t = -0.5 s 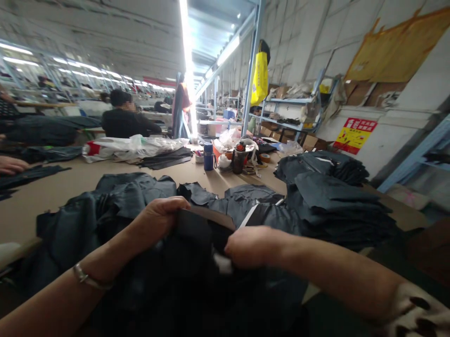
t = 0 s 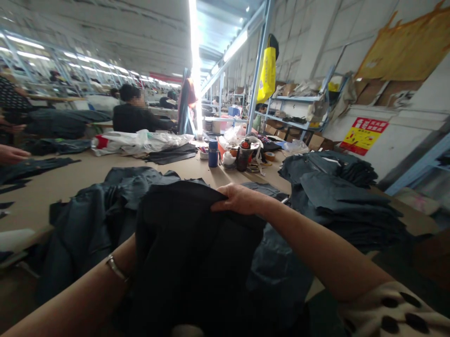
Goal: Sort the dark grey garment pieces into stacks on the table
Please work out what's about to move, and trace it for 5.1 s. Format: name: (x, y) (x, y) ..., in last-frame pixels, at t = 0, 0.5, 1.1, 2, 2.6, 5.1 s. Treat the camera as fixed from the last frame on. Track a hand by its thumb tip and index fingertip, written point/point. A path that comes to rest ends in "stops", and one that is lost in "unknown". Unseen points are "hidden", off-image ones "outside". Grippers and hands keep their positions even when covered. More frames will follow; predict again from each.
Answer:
dark grey garment piece: (193, 253) (256, 194) (337, 192) (337, 192) (337, 192) hidden
dark grey garment piece: hidden (272, 257) (269, 250) (267, 261) (225, 256) (297, 190)
right hand: (213, 212)/(215, 210) (298, 165)/(293, 172) (266, 211)/(261, 208) (246, 230)/(244, 233) (231, 233)/(224, 232) (319, 160)/(310, 153)

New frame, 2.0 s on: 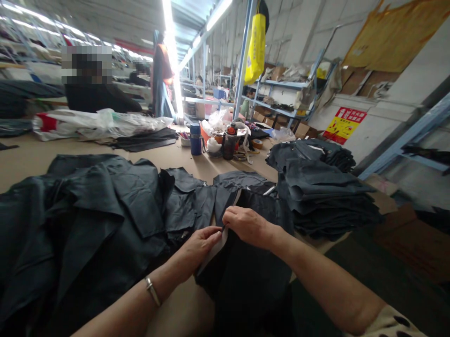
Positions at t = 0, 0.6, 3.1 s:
dark grey garment piece: (250, 257) (197, 264) (286, 180)
left hand: (224, 234)/(226, 233) (174, 235)/(161, 221) (172, 205)/(172, 203)
right hand: (228, 224)/(227, 227) (208, 232)/(199, 231) (308, 146)/(299, 138)

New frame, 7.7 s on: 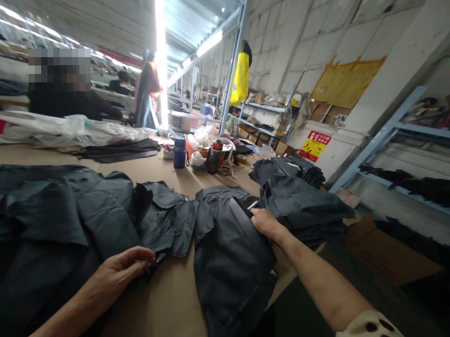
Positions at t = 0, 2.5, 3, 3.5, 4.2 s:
dark grey garment piece: (233, 262) outside (122, 287) (239, 231) (307, 198)
left hand: (158, 263)/(158, 260) (110, 262)/(100, 271) unknown
right hand: (254, 216)/(250, 217) (162, 267)/(153, 264) (200, 230)/(205, 232) unknown

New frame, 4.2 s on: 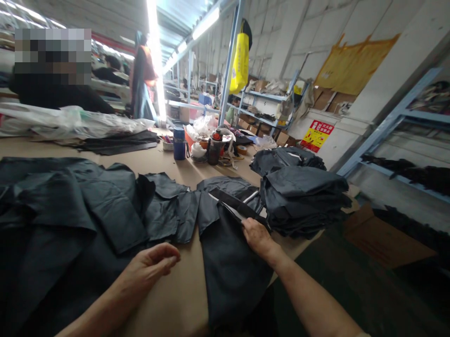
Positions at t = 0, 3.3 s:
dark grey garment piece: (236, 267) (302, 172)
left hand: (181, 259)/(178, 261) (175, 239)/(174, 236)
right hand: (244, 228)/(242, 224) (322, 147)/(325, 135)

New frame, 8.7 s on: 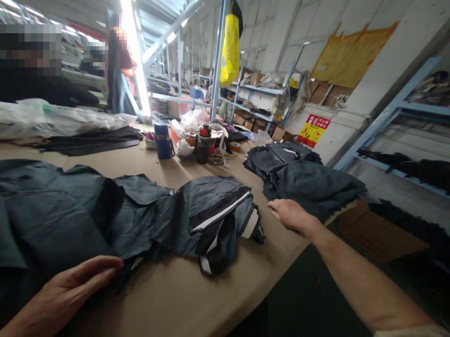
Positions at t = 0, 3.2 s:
dark grey garment piece: (214, 215) (152, 310)
right hand: (272, 214)/(267, 209) (199, 318)/(216, 316)

